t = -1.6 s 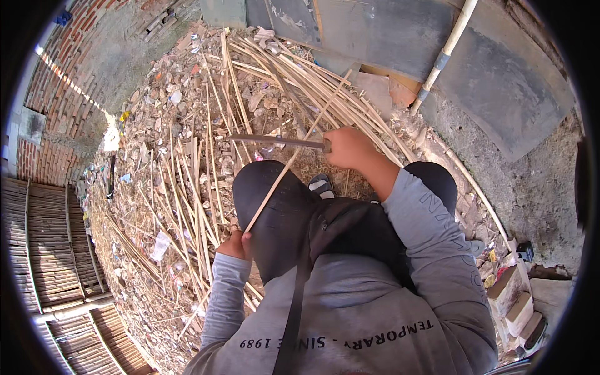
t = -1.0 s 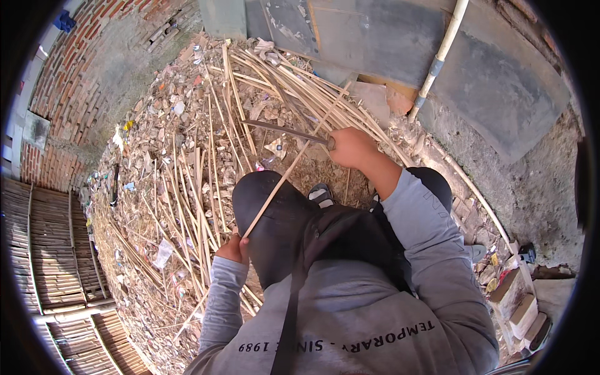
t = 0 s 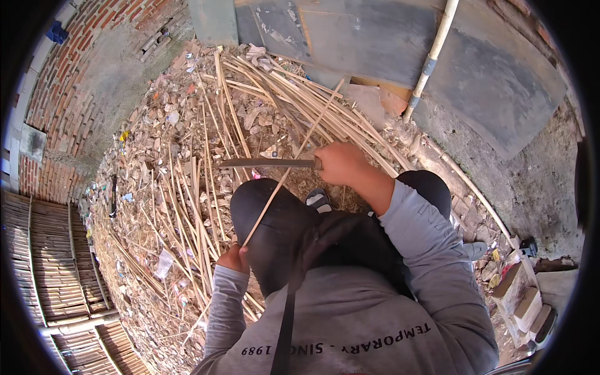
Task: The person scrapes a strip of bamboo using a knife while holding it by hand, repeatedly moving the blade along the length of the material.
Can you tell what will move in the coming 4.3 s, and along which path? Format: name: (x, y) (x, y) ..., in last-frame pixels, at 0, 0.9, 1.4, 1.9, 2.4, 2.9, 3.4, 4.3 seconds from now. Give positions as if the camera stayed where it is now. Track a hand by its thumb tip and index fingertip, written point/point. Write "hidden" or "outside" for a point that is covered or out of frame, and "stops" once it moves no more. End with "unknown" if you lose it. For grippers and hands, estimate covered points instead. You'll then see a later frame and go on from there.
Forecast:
long-bladed knife: (275, 163) (277, 155) (272, 176) (285, 149) (306, 122) (285, 148) (274, 156) (275, 153)
right hand: (328, 168)/(326, 161) (330, 164)/(328, 155) (327, 172)/(323, 166) (334, 160)/(333, 153) (338, 153)/(339, 144) (328, 164)/(329, 156) stops

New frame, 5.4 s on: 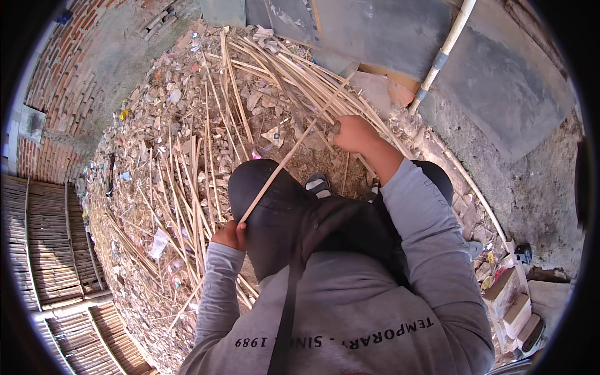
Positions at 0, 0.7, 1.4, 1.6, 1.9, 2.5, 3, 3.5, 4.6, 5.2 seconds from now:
long-bladed knife: (306, 107) (274, 145) (296, 111) (278, 139) (290, 115) (282, 126) (294, 122) (289, 119) (287, 118) (311, 103)
right hand: (338, 139)/(337, 131) (327, 154)/(324, 146) (335, 138)/(334, 129) (330, 150)/(330, 139) (334, 141)/(333, 132) (331, 145)/(329, 138) (332, 146)/(331, 139) (331, 143)/(329, 136) (330, 144)/(329, 136) (339, 134)/(341, 127)

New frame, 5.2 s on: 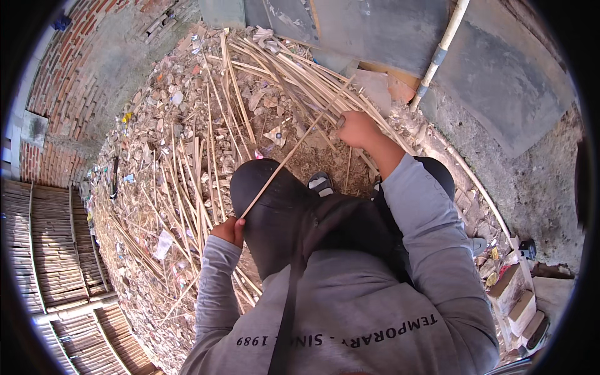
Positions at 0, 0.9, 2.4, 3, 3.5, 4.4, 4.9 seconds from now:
long-bladed knife: (311, 102) (315, 102) (282, 149) (272, 149) (286, 127) (269, 139) (285, 124)
thin bamboo strip: (264, 187) (266, 183) (258, 199) (263, 194) stops
left hand: (242, 218)/(237, 227) (242, 222)/(238, 229) (232, 236)/(231, 225) (244, 219)/(242, 228) (249, 216)/(243, 226) (246, 220)/(242, 228) (245, 220)/(242, 231)
right hand: (340, 133)/(342, 125) (341, 132)/(343, 122) (333, 156)/(326, 149) (325, 158)/(320, 147) (329, 148)/(328, 141) (320, 152)/(319, 142) (327, 146)/(327, 136)

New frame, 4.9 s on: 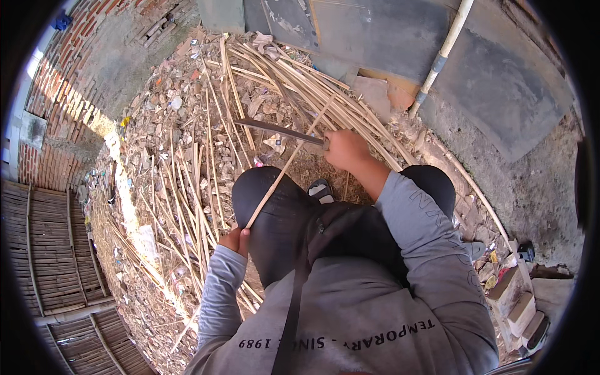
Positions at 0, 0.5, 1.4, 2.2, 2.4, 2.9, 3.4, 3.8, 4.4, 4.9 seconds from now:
long-bladed knife: (286, 131) (292, 122) (272, 151) (271, 155) (300, 115) (286, 124) (276, 147) (278, 149) (275, 141) (283, 136)
right hand: (328, 153)/(328, 143) (333, 147)/(333, 139) (325, 158)/(325, 148) (326, 161)/(321, 150) (337, 142)/(334, 132) (328, 150)/(330, 142) (330, 154)/(328, 145) (330, 158)/(329, 149) (331, 157)/(327, 151) (329, 151)/(333, 144)

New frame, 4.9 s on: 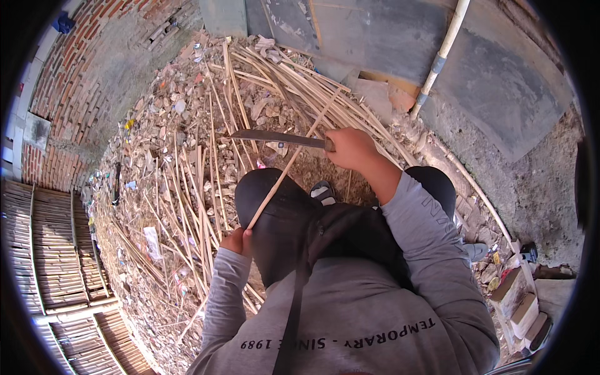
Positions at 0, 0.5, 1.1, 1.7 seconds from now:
long-bladed knife: (286, 138) (291, 147) (286, 140) (275, 156)
right hand: (331, 153)/(335, 146) (336, 152)/(336, 142) (331, 157)/(330, 151) (328, 164)/(328, 159)

